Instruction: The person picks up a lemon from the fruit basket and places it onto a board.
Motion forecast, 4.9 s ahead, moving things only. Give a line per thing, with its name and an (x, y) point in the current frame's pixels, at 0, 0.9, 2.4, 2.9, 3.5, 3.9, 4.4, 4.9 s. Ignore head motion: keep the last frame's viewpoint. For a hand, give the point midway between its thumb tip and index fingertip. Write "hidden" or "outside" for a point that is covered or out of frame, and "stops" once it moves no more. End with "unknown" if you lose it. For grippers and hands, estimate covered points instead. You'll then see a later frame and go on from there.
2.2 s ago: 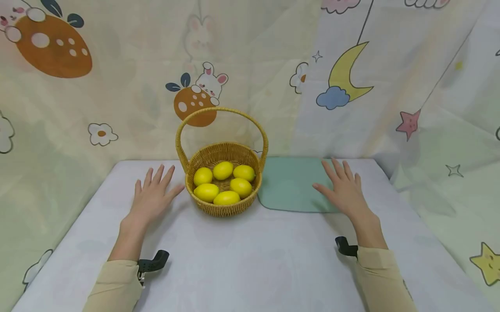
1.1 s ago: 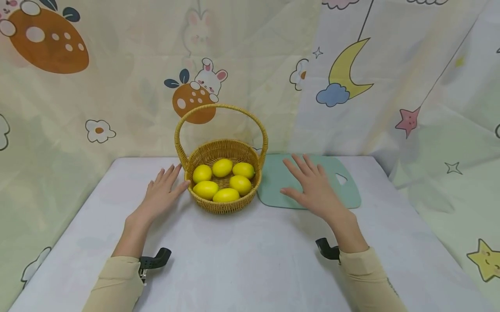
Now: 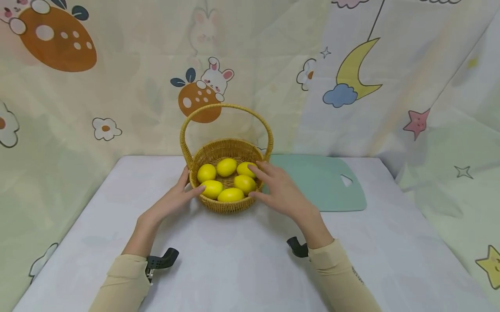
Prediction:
yellow lemon: (245, 184) (242, 183) (251, 167) (268, 155) (295, 146) (299, 146) (291, 155) (276, 161)
right hand: (250, 181) (242, 183) (251, 168) (266, 156) (294, 145) (299, 144) (291, 153) (278, 159)

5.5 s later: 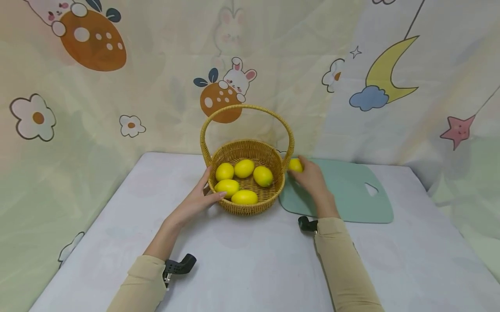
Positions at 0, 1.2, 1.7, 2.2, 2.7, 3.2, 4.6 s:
right hand: (297, 162) (306, 154) (307, 146) (301, 144) (278, 156) (259, 169) (257, 181)

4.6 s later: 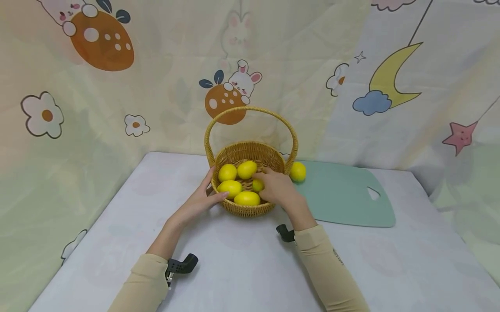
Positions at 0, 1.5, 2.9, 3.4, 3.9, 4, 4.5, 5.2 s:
yellow lemon: (259, 185) (289, 159) (318, 165) (313, 173) stops
right hand: (259, 183) (287, 163) (318, 165) (314, 173) (314, 171) (314, 171) (318, 158) (313, 142)

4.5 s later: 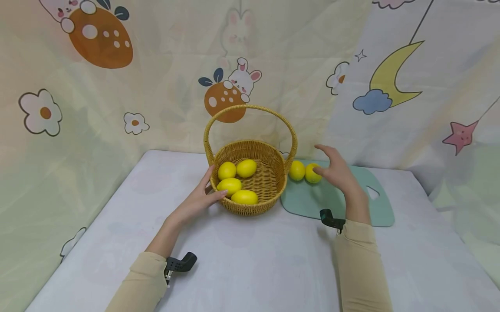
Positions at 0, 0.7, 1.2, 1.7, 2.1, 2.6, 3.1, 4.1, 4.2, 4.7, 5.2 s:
yellow lemon: (245, 198) (245, 198) (245, 198) (245, 198) (245, 198) (243, 197) (246, 193) (269, 171) (273, 168) (304, 158) (328, 156)
right hand: (317, 157) (313, 141) (280, 154) (251, 175) (242, 188) (242, 192) (244, 194) (265, 172) (270, 169) (301, 157) (325, 153)

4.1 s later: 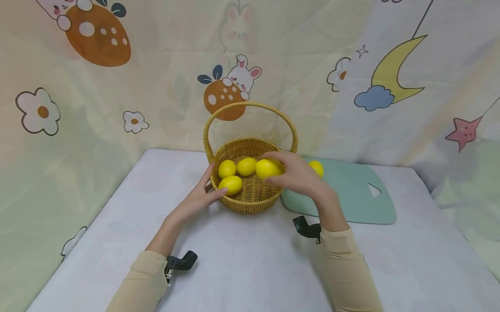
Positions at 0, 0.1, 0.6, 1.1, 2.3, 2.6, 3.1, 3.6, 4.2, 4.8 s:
yellow lemon: (269, 169) (274, 166) (305, 156) (329, 153) (333, 172) stops
right hand: (265, 170) (270, 167) (302, 154) (326, 150) (337, 167) (341, 164) (344, 147) (321, 145) (269, 167) (243, 178)

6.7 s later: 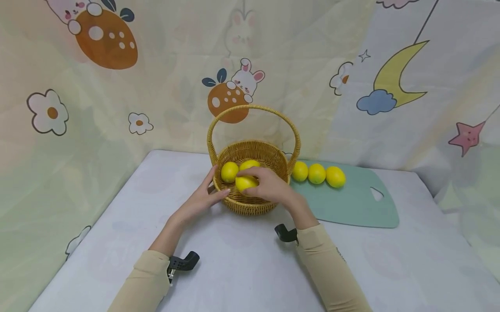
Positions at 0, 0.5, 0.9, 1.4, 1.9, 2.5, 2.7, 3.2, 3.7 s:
yellow lemon: (247, 183) (277, 165) (295, 162) (304, 176) (299, 189) (299, 191) (297, 195) stops
right hand: (242, 185) (272, 165) (291, 160) (300, 174) (294, 185) (297, 184) (299, 180) (292, 170) (270, 174)

